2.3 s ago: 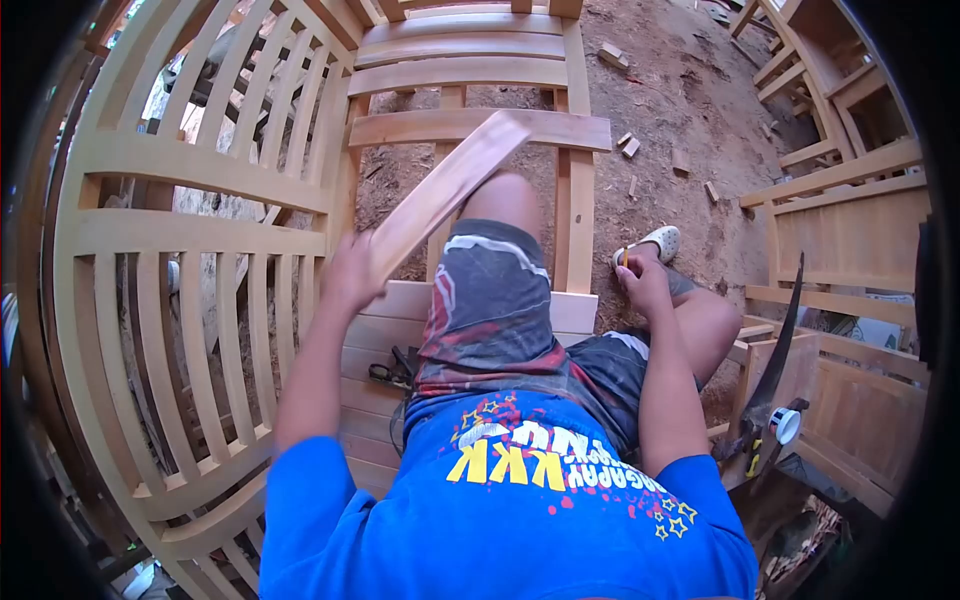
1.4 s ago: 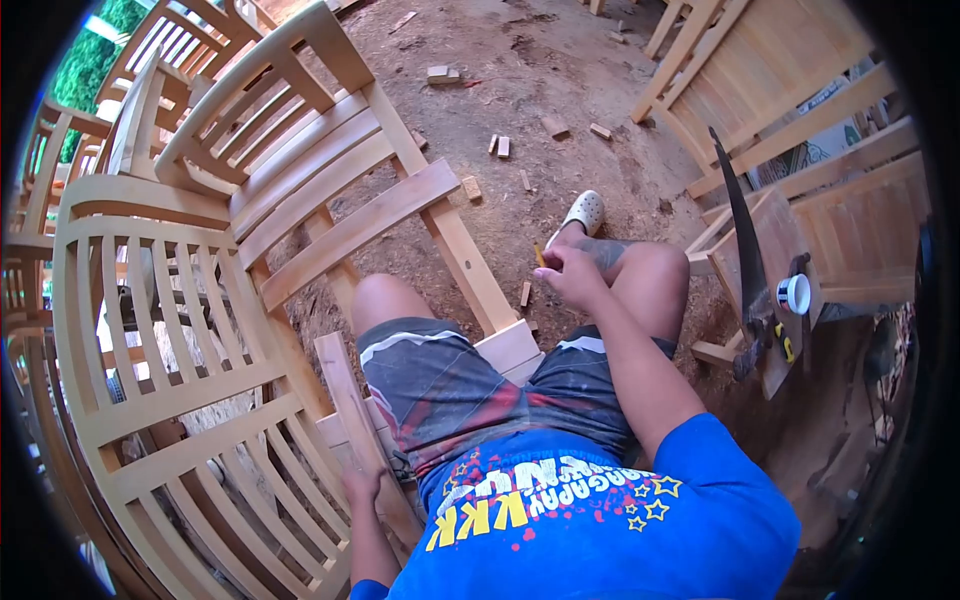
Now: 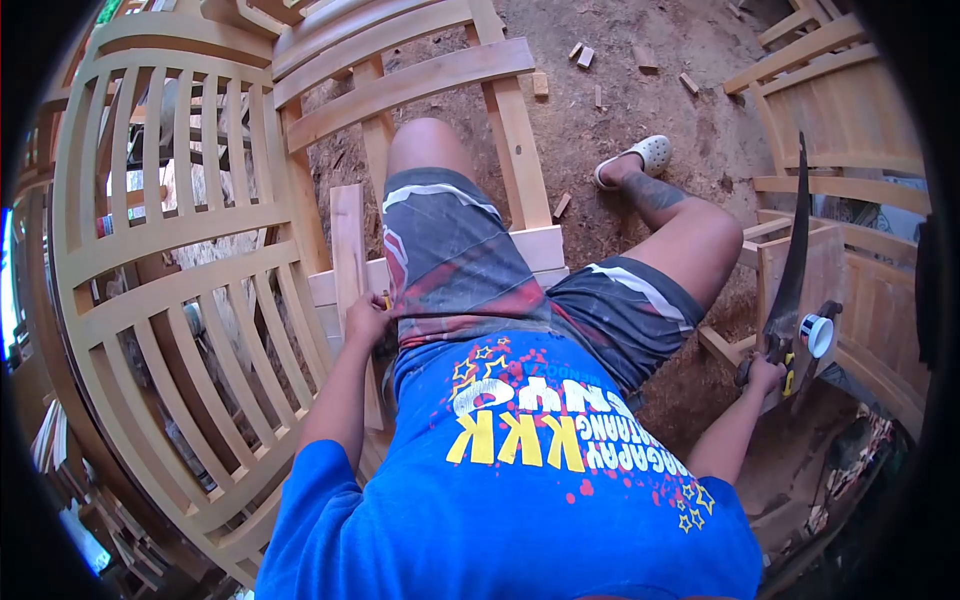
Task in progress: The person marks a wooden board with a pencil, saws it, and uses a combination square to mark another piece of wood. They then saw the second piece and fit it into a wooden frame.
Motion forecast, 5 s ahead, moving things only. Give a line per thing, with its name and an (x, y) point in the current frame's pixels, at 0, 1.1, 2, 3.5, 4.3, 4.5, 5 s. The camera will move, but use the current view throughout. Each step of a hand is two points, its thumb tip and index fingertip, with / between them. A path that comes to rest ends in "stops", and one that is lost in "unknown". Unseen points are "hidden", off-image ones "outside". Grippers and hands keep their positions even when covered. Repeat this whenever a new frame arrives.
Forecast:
hand saw: (790, 270) (579, 36) (563, 45) (548, 16) (579, 78) (550, 33) (547, 28)
long wooden slat: (408, 87) (408, 116) stops
left hand: (392, 308)/(381, 307) (515, 56)/(488, 33) (528, 50)/(492, 25) (525, 52)/(489, 25) (526, 53)/(489, 28) (523, 50)/(490, 30) (506, 55)/(472, 47)
right hand: (761, 356)/(784, 367) (603, 175)/(629, 145) (574, 218)/(607, 179) (549, 97)/(570, 81) (579, 242)/(611, 200) (552, 139)/(577, 108) (551, 122)/(575, 109)

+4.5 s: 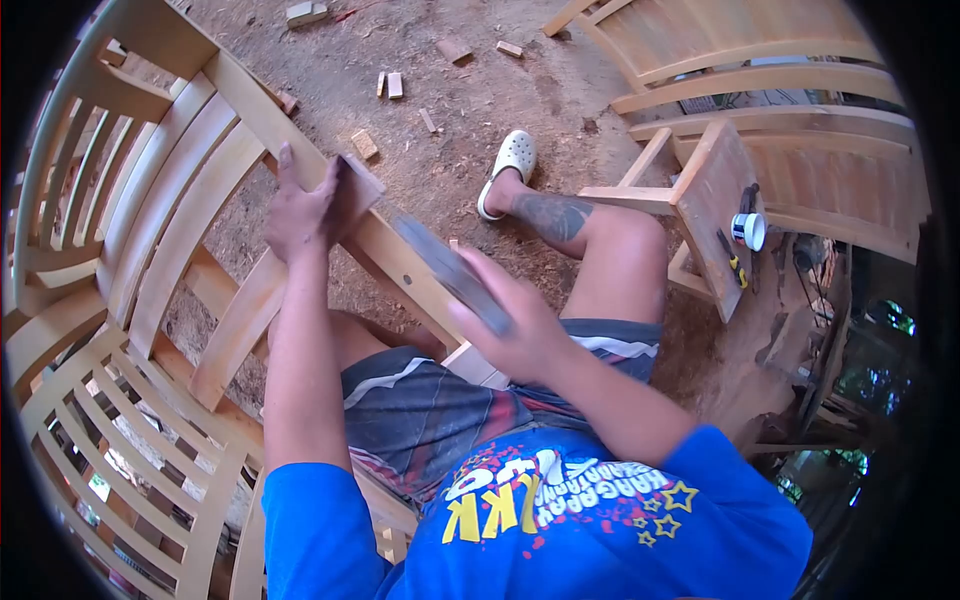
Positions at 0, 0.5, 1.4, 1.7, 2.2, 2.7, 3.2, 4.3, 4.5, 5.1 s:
hand saw: (399, 225) (390, 206) (462, 279) (386, 204) (337, 156) (447, 260) (510, 320) (401, 222) (505, 333) (504, 322)
left hand: (338, 161)/(287, 151) (322, 178)/(280, 185) (321, 182)/(310, 211) (320, 180)/(310, 210) (313, 178)/(304, 208) (314, 178)/(307, 202) (308, 180)/(304, 204) stops
right hand: (457, 313)/(459, 247) (447, 300)/(455, 244) (524, 384)/(527, 323) (433, 290)/(439, 242) (380, 227)/(389, 193) (505, 354)/(504, 294) (575, 424)/(577, 362) (457, 312)/(462, 252) (565, 427)/(565, 368) (568, 423)/(571, 362)

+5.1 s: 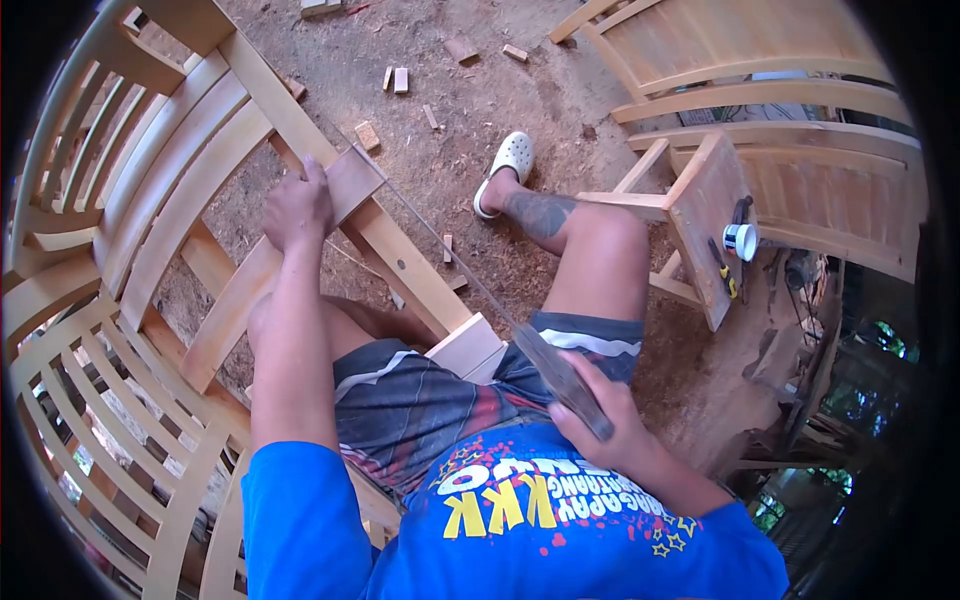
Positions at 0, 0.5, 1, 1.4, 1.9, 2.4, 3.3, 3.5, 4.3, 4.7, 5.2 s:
hand saw: (495, 304) (388, 183) (340, 128) (483, 288) (477, 286) (363, 153) (504, 311) (378, 167) (351, 134) (480, 281) (495, 300)
right hand: (554, 408)/(559, 347) (438, 269)/(444, 220) (374, 199)/(392, 172) (550, 399)/(548, 339) (541, 397)/(541, 339) (403, 236)/(410, 201) (561, 417)/(563, 356) (426, 252)/(424, 216) (387, 207)/(393, 184) (540, 390)/(539, 327) (559, 409)/(559, 348)

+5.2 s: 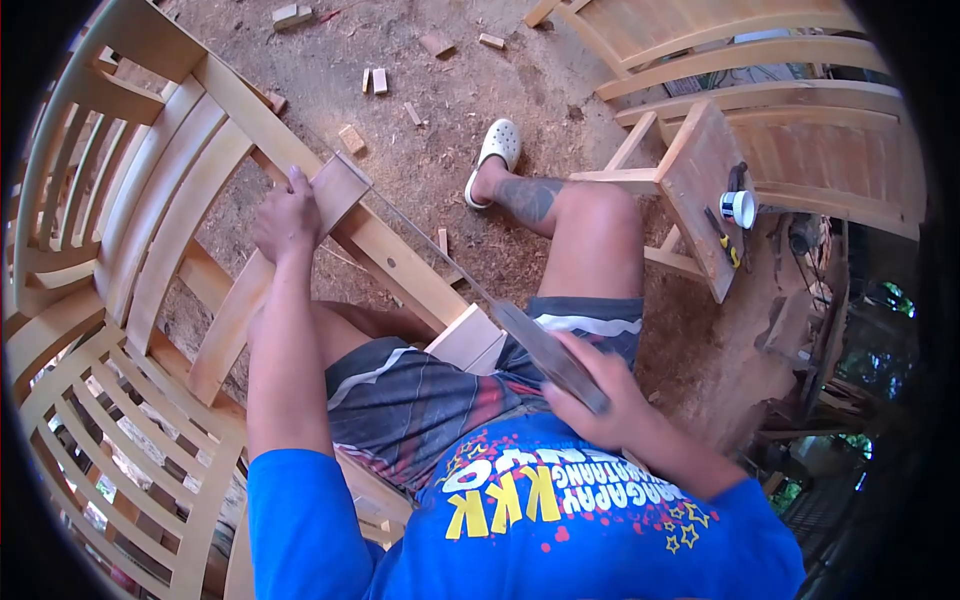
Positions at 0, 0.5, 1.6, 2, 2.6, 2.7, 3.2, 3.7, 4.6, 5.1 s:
hand saw: (480, 289) (348, 161) (373, 189) (474, 287) (429, 246) (486, 306) (386, 206) (347, 172) (436, 255) (396, 210)
right hand: (555, 396)/(550, 333) (403, 254)/(400, 212) (430, 266)/(421, 217) (551, 396)/(544, 333) (495, 345)/(488, 276) (560, 407)/(550, 340) (449, 300)/(440, 237) (410, 260)/(404, 202) (508, 364)/(493, 286) (459, 307)/(448, 235)

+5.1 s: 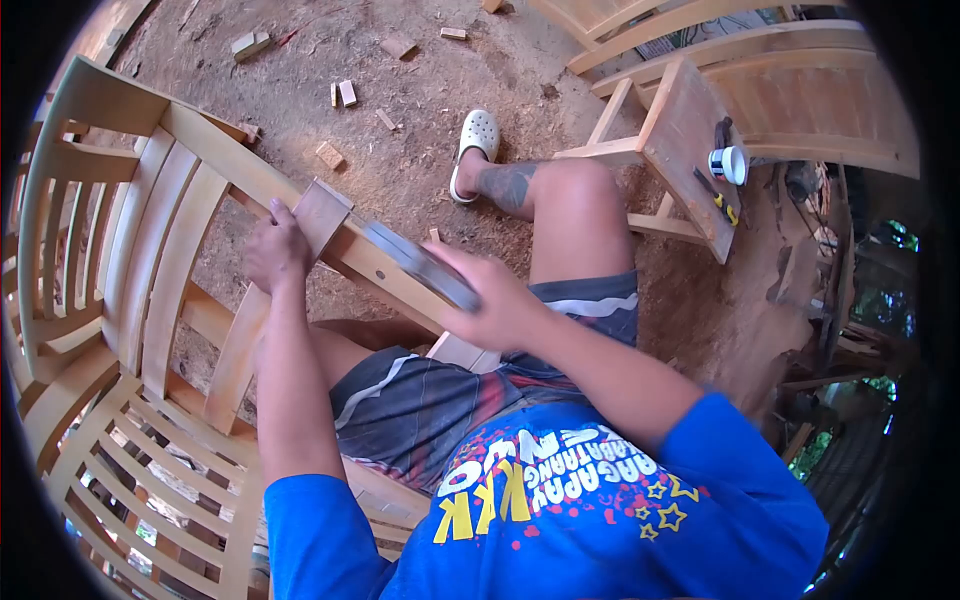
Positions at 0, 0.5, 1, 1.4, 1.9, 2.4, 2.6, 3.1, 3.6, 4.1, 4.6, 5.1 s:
hand saw: (367, 228) (359, 224) (345, 210) (341, 207) (394, 243) (401, 257) (365, 228) (358, 221) (362, 212) (648, 106) (672, 132) (670, 140)
long wooden slat: (257, 303) (254, 305) (256, 303) (255, 300) (251, 300) (259, 303) (259, 300) (257, 300) (256, 300) (260, 305) (258, 343) (254, 363)
left hand: (277, 200)/(282, 222) (276, 198)/(279, 218) (276, 198)/(279, 221) (275, 199)/(278, 222) (260, 199)/(264, 219) (283, 200)/(284, 224) (284, 197)/(284, 221) (283, 197)/(283, 219) (284, 201)/(285, 222) (288, 210)/(266, 211) (355, 226)/(344, 199) (270, 258)/(250, 238)
right hand: (444, 313)/(423, 243) (438, 312)/(413, 240) (411, 289)/(393, 220) (414, 283)/(393, 216) (484, 334)/(453, 258) (479, 350)/(452, 275) (447, 316)/(423, 242) (433, 308)/(413, 238) (432, 294)/(415, 233) (697, 205)/(692, 221) (693, 214)/(690, 222) (697, 213)/(684, 216)

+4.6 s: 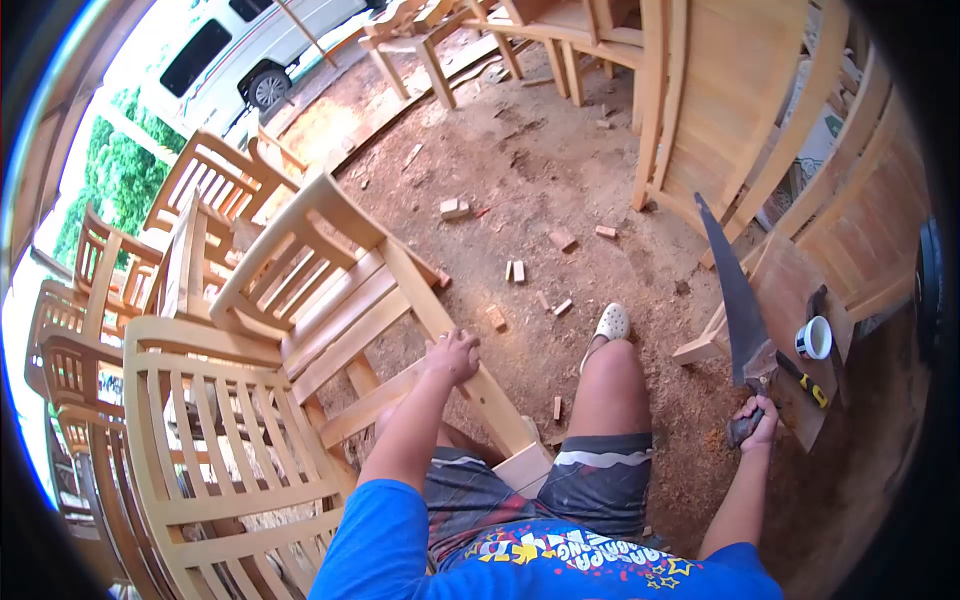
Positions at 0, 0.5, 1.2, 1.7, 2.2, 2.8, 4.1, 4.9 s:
long wooden slat: (387, 397) (377, 398) (263, 440) (394, 449) (370, 418) (383, 384) (356, 395) (378, 367)
yellow pencil: hidden hidden hidden hidden hidden hidden (379, 445) (465, 289)
left hand: (476, 362)/(476, 344) (412, 351)/(407, 337) (187, 428)/(178, 423) (285, 432)/(283, 432) (313, 424)/(318, 429) (337, 437)/(338, 436) (380, 452)/(376, 445) (358, 355)/(379, 359)
right hand: (760, 396)/(757, 405) (766, 395)/(755, 400) (666, 449)/(671, 440) (537, 438)/(539, 411) (463, 381)/(462, 361) (449, 357)/(440, 332) (408, 432)/(412, 410) (457, 312)/(458, 290)

